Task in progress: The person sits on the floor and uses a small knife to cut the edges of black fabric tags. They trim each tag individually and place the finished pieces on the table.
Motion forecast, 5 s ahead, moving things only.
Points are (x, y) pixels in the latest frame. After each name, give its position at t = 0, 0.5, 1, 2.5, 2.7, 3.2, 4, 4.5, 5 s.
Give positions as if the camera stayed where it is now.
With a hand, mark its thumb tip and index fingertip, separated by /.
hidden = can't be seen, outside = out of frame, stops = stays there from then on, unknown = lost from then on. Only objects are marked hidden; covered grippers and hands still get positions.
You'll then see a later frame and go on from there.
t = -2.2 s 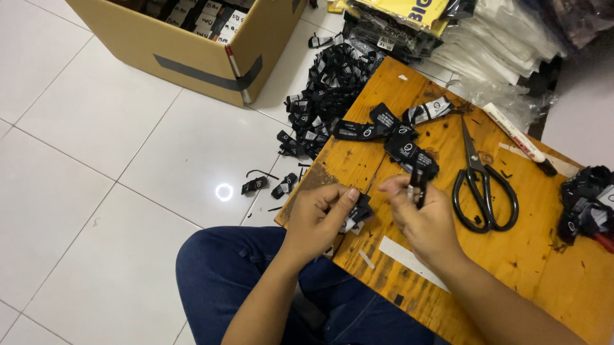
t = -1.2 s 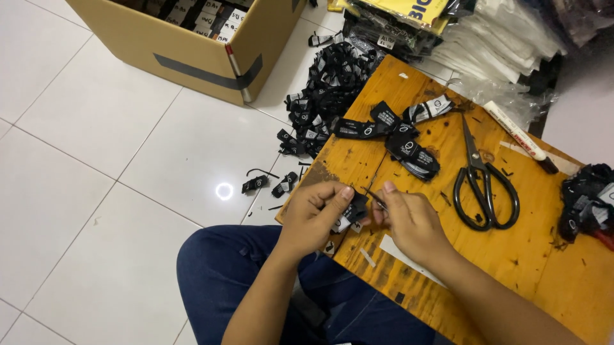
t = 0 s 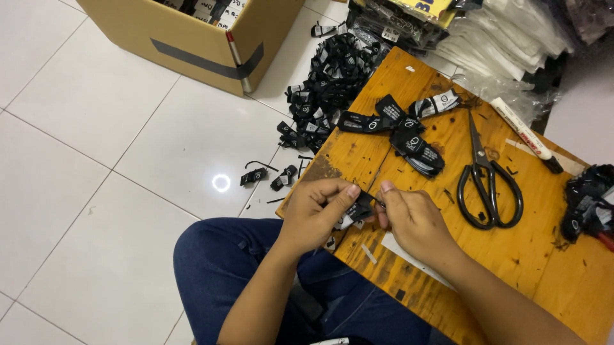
small black thread snips: (375, 199) (375, 199) (377, 200) (379, 200) (376, 201) (375, 200) (395, 198) (411, 183) (413, 187)
bundle of black fabric tags: (356, 210) (357, 210) (358, 210) (356, 211) (357, 211) (357, 211) (361, 194) (371, 187) (374, 193)
left hand: (363, 186)/(372, 199) (359, 189)/(365, 201) (359, 188)/(366, 198) (364, 186)/(371, 198) (358, 191)/(365, 200) (358, 189)/(365, 199) (309, 186)/(366, 150) (373, 223)/(358, 147) (369, 207)/(361, 156)
right hand: (388, 181)/(383, 228) (388, 178)/(384, 227) (388, 181)/(385, 229) (387, 182)/(389, 230) (386, 183)/(385, 231) (385, 184)/(386, 232) (351, 224)/(372, 174) (376, 197)/(384, 180) (401, 186)/(392, 209)

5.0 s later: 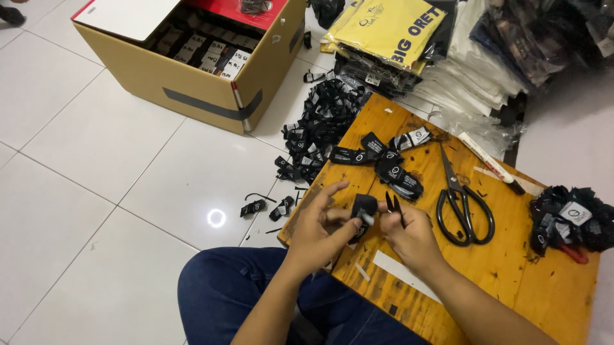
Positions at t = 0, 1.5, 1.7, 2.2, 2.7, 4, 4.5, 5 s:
small black thread snips: (395, 209) outside outside outside (546, 301) (466, 208) (440, 227) (439, 234)
bundle of black fabric tags: (362, 215) outside (607, 220) (601, 223) stops
bundle of black fabric tags: (399, 178) (399, 178) (399, 178) (399, 178) (399, 178) (427, 210) (407, 229) (381, 239)
left hand: (359, 226)/(350, 184) (358, 210)/(365, 192) (355, 211)/(364, 192) (341, 201)/(351, 198) (355, 213)/(365, 207) (365, 219)/(369, 208) (414, 240)/(425, 234) (393, 233)/(396, 233)
right hand: (385, 208)/(379, 230) outside (606, 219)/outside outside (551, 319)/(549, 280) (427, 221)/(436, 208) (409, 238)/(422, 226) (404, 237)/(409, 223)

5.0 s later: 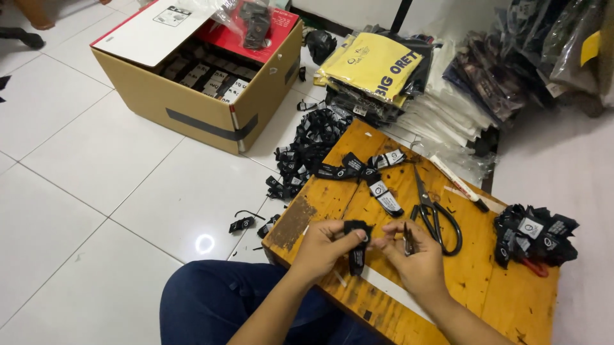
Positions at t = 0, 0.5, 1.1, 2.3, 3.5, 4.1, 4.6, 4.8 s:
small black thread snips: (408, 240) (408, 248) (413, 254) (391, 244) (414, 244) (391, 244) (388, 250) (389, 250)
bundle of black fabric tags: (357, 245) (355, 247) (377, 266) (362, 242) (371, 245) (366, 242) stops
left hand: (365, 236)/(369, 237) (357, 226)/(358, 203) (378, 253)/(379, 241) (374, 245)/(379, 242) (385, 256)/(390, 250) (374, 245)/(379, 237) stops
right hand: (377, 242)/(382, 230) (376, 247)/(378, 245) (383, 252)/(389, 240) (395, 230)/(397, 268) (383, 246)/(384, 242) (394, 227)/(401, 268) (391, 231)/(397, 273) (391, 230)/(394, 272)

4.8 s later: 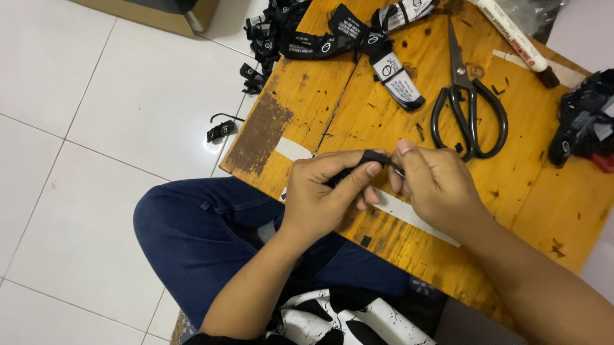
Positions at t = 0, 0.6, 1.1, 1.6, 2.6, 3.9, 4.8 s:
left hand: (378, 166)/(385, 157) (379, 169)/(384, 155) (378, 169)/(385, 155) (376, 168)/(385, 149) (382, 171)/(389, 150) (385, 174)/(392, 151) (387, 175)/(394, 152)

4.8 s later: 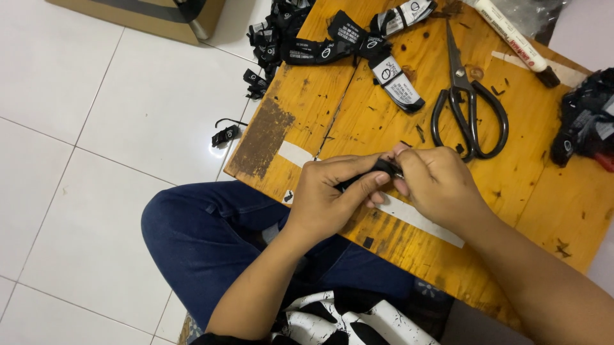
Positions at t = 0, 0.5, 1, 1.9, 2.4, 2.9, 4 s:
small black thread snips: (396, 173) (396, 175) (396, 173) (397, 169) (429, 152) (418, 208) (437, 164)
bundle of black fabric tags: (369, 171) (369, 170) (370, 170) (363, 171) (360, 164) (362, 165) (379, 184)
left hand: (386, 176)/(392, 153) (385, 175)/(391, 152) (387, 177)/(393, 152) (386, 175)/(390, 159) (381, 166)/(382, 144) (357, 165)/(366, 130) (381, 179)/(387, 159)
right hand: (403, 150)/(405, 199) (403, 156)/(406, 202) (402, 148)/(406, 198) (405, 143)/(403, 194) (401, 151)/(394, 155) (379, 182)/(372, 189) (384, 169)/(391, 161)

